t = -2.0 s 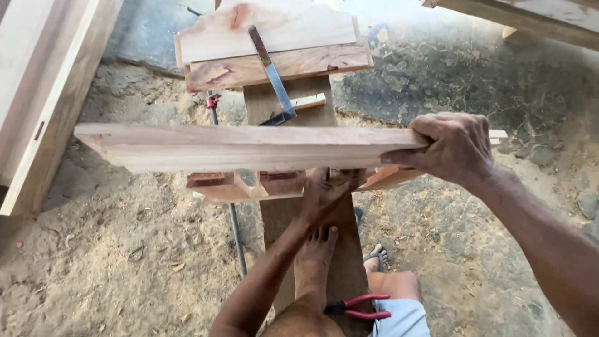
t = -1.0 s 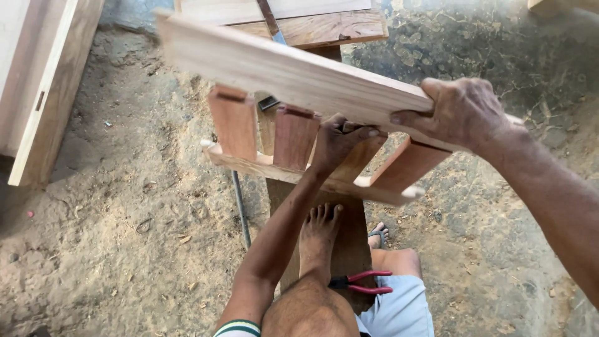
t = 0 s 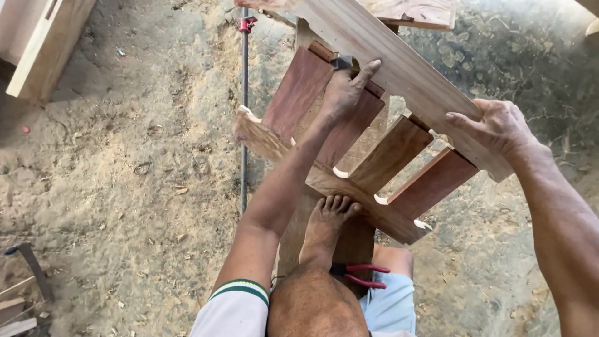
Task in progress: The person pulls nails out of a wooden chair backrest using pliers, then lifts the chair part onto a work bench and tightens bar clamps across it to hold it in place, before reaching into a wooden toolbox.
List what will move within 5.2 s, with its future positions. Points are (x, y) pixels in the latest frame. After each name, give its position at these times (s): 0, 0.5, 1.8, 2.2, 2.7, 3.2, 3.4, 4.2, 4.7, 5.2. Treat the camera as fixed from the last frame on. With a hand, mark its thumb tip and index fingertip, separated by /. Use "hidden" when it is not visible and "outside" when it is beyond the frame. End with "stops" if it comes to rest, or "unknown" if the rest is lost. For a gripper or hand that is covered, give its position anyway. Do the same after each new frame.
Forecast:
pale wooden rail: (384, 62) (386, 63) (392, 91) (374, 150) (388, 163) (381, 175) (381, 185) (378, 187) (373, 185) (379, 71)
slatted wooden backrest piece: (351, 150) (351, 150) (353, 159) (350, 187) (369, 197) (361, 206) (361, 211) (360, 212) (354, 212) (347, 150)
red-handled pliers: (356, 273) (356, 273) (356, 273) (356, 273) (356, 273) (343, 266) (369, 270) (503, 251) (431, 237) (411, 274)
left hand: (376, 65)/(373, 70) (374, 67)/(364, 78) (357, 73)/(354, 80) (292, 154)/(292, 150) (348, 180)/(335, 154) (343, 196)/(330, 168) (343, 202)/(327, 177) (343, 205)/(326, 177) (343, 193)/(326, 167) (375, 64)/(344, 58)
right hand: (449, 120)/(463, 119) (448, 125)/(464, 122) (440, 129)/(467, 134) (426, 181)/(469, 170) (377, 270)/(393, 245) (357, 272)/(350, 255) (373, 292)/(368, 254) (465, 279)/(522, 254) (427, 261)/(444, 212) (400, 299)/(425, 266)

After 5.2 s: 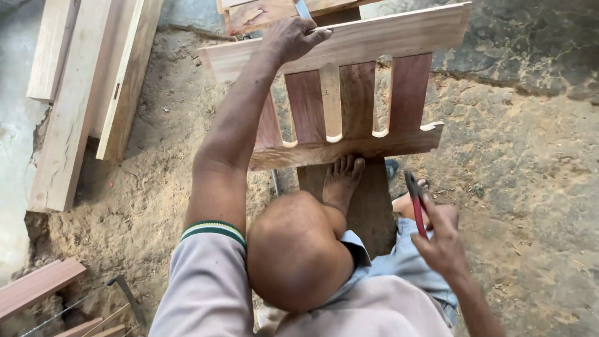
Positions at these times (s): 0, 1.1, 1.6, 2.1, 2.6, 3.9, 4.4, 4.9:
pale wooden rail: (339, 43) (320, 74) (322, 73) (314, 73) (309, 76) (306, 83) (304, 78) (302, 88)
slatted wooden backrest piece: (335, 117) (341, 126) (339, 119) (330, 122) (330, 122) (331, 131) (332, 123) (333, 136)
red-handled pliers: (416, 204) (424, 217) (488, 239) (512, 226) (533, 213) outside outside outside
left hand: (330, 37)/(310, 44) (320, 124)/(309, 102) (346, 150)/(324, 126) (343, 152)/(314, 129) (345, 148)/(314, 126) (370, 134)/(343, 137) (374, 139)/(352, 151) (326, 126)/(291, 137)
right hand: (416, 233)/(428, 194) (419, 245)/(430, 215) (475, 258)/(479, 236) (533, 307)/(535, 297) (533, 223)/(529, 208) outside (368, 2)/outside (426, 93)/(422, 86)

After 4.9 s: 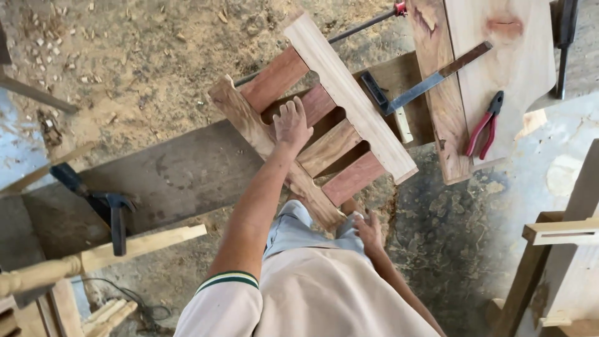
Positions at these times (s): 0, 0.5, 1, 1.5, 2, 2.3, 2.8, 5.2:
pale wooden rail: (350, 98) (286, 119) (232, 143) (237, 142) (243, 145) (220, 140) (201, 150) (191, 137)
slatted wooden backrest piece: (304, 139) (269, 172) (255, 190) (262, 193) (264, 193) (259, 182) (253, 175) (245, 161)
left hand: (314, 130)/(297, 95) (266, 165)/(235, 143) (243, 188)/(205, 188) (230, 144)/(207, 134) (230, 149)/(210, 148) (213, 159)/(193, 157) (204, 171)/(181, 175) (275, 137)/(254, 122)
right hand: (356, 212)/(366, 206) (326, 187)/(340, 189) (299, 148)/(306, 137) (315, 214)/(321, 216) (297, 208)/(292, 217) (297, 192)/(301, 195) (287, 172)/(300, 176) unknown

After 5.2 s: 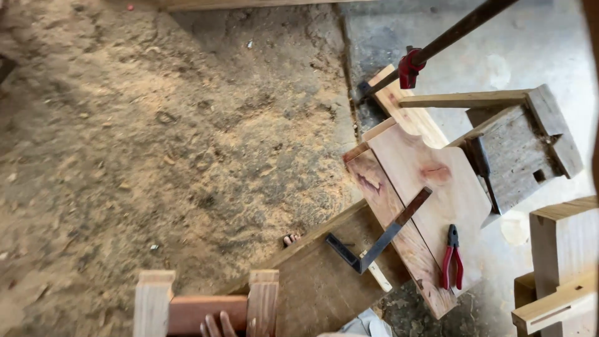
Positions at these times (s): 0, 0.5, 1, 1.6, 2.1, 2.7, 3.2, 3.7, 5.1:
left hand: (249, 315)/(222, 307) (281, 227)/(226, 206) unknown

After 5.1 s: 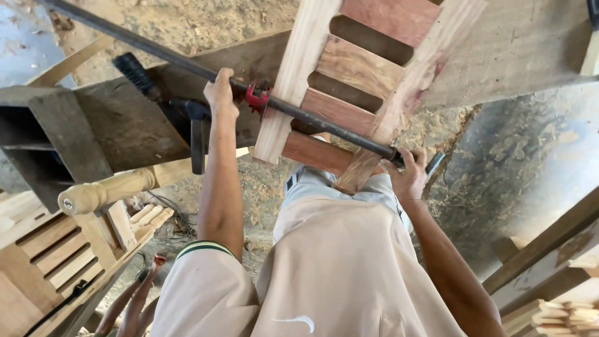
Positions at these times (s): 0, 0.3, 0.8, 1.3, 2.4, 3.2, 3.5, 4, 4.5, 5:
pipe clamp with red jaw: (276, 105) (276, 113) (272, 117) (271, 111) (269, 106) (272, 102) (270, 101) (278, 112) (276, 117) (274, 116)
left hand: (229, 69)/(227, 70) (226, 79)/(226, 82) (227, 82)/(227, 85) (232, 91)/(216, 96) (376, 158)/(387, 150) (380, 154)/(390, 149) (366, 160)/(369, 148) (273, 104)/(239, 107) (268, 105)/(235, 109) (265, 103)/(233, 108)
right hand: (384, 162)/(400, 147) (379, 166)/(395, 153) (378, 164)/(395, 151) (378, 164)/(394, 151) (428, 181)/(429, 175) (421, 182)/(433, 165) (424, 171)/(426, 162) (430, 164)/(433, 158) (424, 171)/(431, 160) (408, 169)/(411, 164)

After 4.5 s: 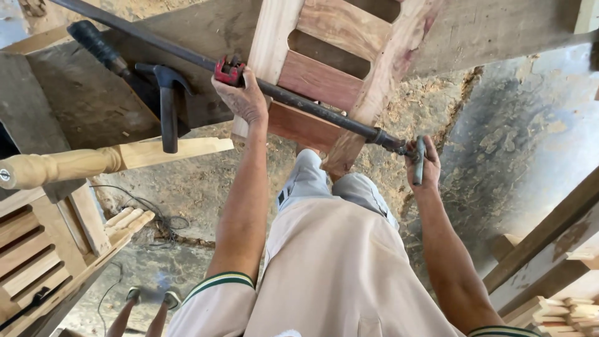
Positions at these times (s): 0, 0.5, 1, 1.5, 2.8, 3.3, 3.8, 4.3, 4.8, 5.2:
pale wooden rail: (271, 33) (271, 33) (271, 33) (271, 33) (271, 33) (271, 33) (271, 33) (271, 33) outside outside
slatted wooden backrest piece: (343, 58) (343, 58) (343, 58) (343, 58) (343, 58) (343, 58) (343, 58) (343, 58) (354, 42) (384, 30)
pipe clamp with red jaw: (257, 84) (254, 82) (253, 84) (259, 75) (246, 74) (244, 77) (243, 78) (257, 87) (281, 73) (302, 48)
left hand: (247, 68)/(212, 73) (245, 65)/(209, 72) (388, 129)/(390, 126) (400, 129)/(401, 130) (385, 120)/(380, 120) (384, 116)/(381, 115) (385, 117)/(379, 115) (360, 108)/(355, 89) (236, 47)/(235, 62) (269, 37)/(259, 51)
right hand: (418, 148)/(426, 135) (401, 145)/(404, 140) (403, 149)/(406, 139) (419, 139)/(429, 117) (424, 140)/(419, 132) (415, 119)/(410, 135) (406, 132)/(412, 123) (415, 127)/(415, 134) (437, 118)/(437, 132) (456, 116)/(450, 125)

